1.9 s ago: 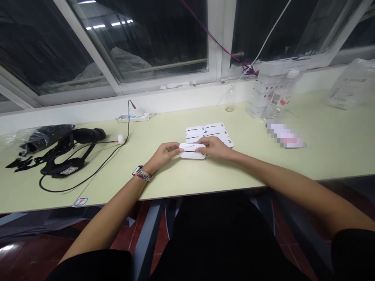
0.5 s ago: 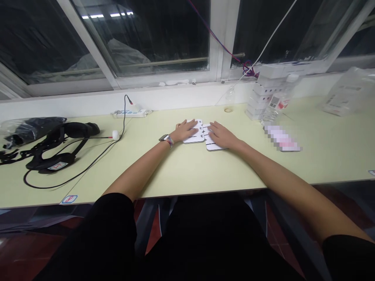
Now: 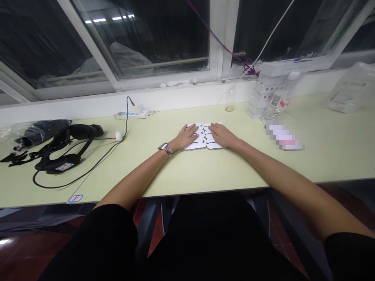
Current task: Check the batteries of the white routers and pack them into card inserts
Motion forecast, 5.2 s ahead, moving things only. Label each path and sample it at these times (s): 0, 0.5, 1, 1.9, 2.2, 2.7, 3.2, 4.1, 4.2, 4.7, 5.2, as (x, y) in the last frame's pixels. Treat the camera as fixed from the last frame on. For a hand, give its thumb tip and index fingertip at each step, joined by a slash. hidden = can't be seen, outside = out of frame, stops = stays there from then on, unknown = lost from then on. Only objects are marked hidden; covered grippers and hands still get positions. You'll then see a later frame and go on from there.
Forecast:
white pocket router: (198, 126) (197, 127) (191, 129) stops
white pocket router: (195, 144) (196, 146) (197, 147) (197, 147) (197, 147) (197, 147) (197, 147) (191, 157) (193, 153) (192, 155) (192, 157)
left hand: (199, 134)/(199, 127) (199, 136)/(200, 129) (198, 136)/(200, 130) (198, 135)/(201, 130) (199, 136)/(200, 130) (198, 137)/(200, 130) (197, 136)/(200, 130) (180, 125)/(183, 122) (184, 137)/(186, 131) (187, 161)/(193, 145) (188, 163)/(196, 145)
right hand: (212, 131)/(207, 128) (212, 132)/(208, 128) (212, 133)/(208, 129) (212, 133)/(207, 130) (212, 133)/(208, 130) (212, 133)/(208, 130) (213, 132)/(208, 130) (193, 157)/(186, 152) (192, 154)/(187, 148) (206, 156)/(201, 158) (204, 158)/(206, 163)

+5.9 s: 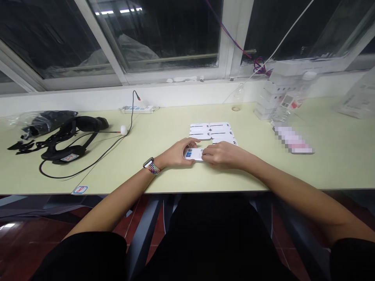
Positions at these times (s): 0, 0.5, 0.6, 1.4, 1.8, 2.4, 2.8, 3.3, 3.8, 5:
white router back cover: (196, 154) (197, 154) (197, 154) (202, 141) (220, 132) stops
black router battery: hidden hidden hidden (197, 153) (197, 152) (188, 154) (196, 157) (200, 156) (194, 153) (217, 149)
left hand: (192, 161)/(202, 143) (193, 162)/(201, 143) (193, 162)/(201, 141) (195, 160)/(198, 135) (195, 162)/(197, 134) (190, 161)/(193, 134) stops
right hand: (211, 157)/(209, 161) (210, 156)/(201, 157) (206, 159)/(198, 150) (214, 133)/(215, 139) (230, 135)/(225, 125) (192, 154)/(191, 155) (191, 154)/(192, 153) (192, 153)/(193, 150) (189, 159)/(189, 155) (228, 155)/(220, 142)

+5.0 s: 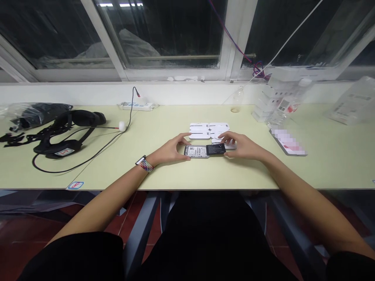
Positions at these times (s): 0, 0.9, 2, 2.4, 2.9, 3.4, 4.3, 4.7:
black router battery: (216, 148) (216, 149) (212, 144) (200, 143) (198, 145) (196, 147) (196, 150) (197, 150)
right hand: (227, 154)/(219, 141) (227, 154)/(219, 141) (215, 148)/(215, 133) (201, 148)/(198, 135) (198, 148)/(194, 145) (195, 151)/(194, 148) (198, 154)/(191, 147) (219, 137)/(221, 141)

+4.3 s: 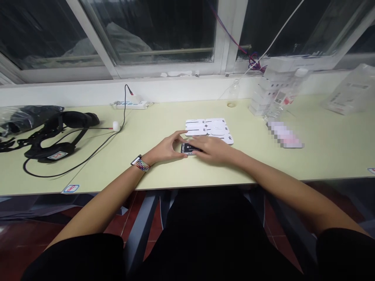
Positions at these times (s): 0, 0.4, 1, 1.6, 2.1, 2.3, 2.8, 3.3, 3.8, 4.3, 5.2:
white pocket router: (193, 149) (194, 148) (194, 150) (193, 148) (193, 148) (192, 144) (191, 140) (193, 141) (192, 136) (195, 116) (194, 120)
white router back cover: (217, 129) (215, 130) (192, 143) (193, 146) (193, 146) (192, 143) hidden hidden hidden hidden hidden
left hand: (187, 155)/(188, 131) (188, 155)/(189, 132) (187, 156)/(190, 136) (187, 155)/(192, 141) (187, 154)/(194, 142) (186, 148)/(194, 143) (187, 145)/(189, 138) (188, 143)/(189, 134) (184, 135)/(185, 128) (184, 139)/(189, 134) (184, 140)/(188, 138)
right hand: (194, 151)/(186, 144) (215, 133)/(217, 137) (201, 135)/(199, 140) (200, 152)/(194, 148) (203, 152)/(197, 151) (202, 147)/(194, 146) (199, 143)/(197, 144) (199, 136)/(193, 133) (198, 143)/(188, 135) (197, 120)/(193, 116) (201, 121)/(191, 121)

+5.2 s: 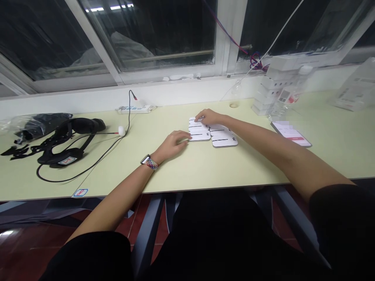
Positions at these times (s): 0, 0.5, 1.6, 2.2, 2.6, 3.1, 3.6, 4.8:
white pocket router: (200, 137) (201, 141) (196, 149) (194, 153) stops
left hand: (188, 142)/(192, 140) (190, 145)/(193, 145) (192, 151)/(194, 148) (188, 147)/(188, 149) (193, 160)/(196, 144) (193, 162)/(197, 142) stops
right hand: (204, 123)/(195, 123) (207, 126)/(196, 127) (205, 151)/(198, 152) (209, 155)/(201, 157) (207, 158)/(203, 159) (206, 158)/(206, 160) (208, 155)/(205, 161) (203, 161)/(197, 150)

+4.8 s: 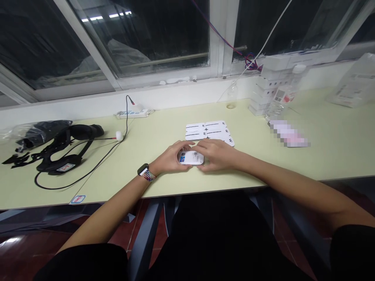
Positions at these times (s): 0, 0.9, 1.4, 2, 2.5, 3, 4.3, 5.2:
white router back cover: (191, 158) (214, 131) stops
black router battery: hidden (190, 154) (190, 154) (191, 157) (190, 155) (188, 152) (209, 150) (209, 151)
left hand: (190, 165)/(195, 144) (192, 162)/(191, 138) (183, 163)/(185, 139) (182, 162)/(181, 137) (183, 161)/(182, 143) (183, 162)/(183, 138) (182, 162)/(183, 139) unknown
right hand: (199, 165)/(193, 153) (223, 125)/(224, 133) (206, 143)/(209, 147) (184, 156)/(184, 155) (182, 151)/(181, 152) (185, 158)/(183, 154) (221, 154)/(215, 146) (221, 155)/(215, 148)

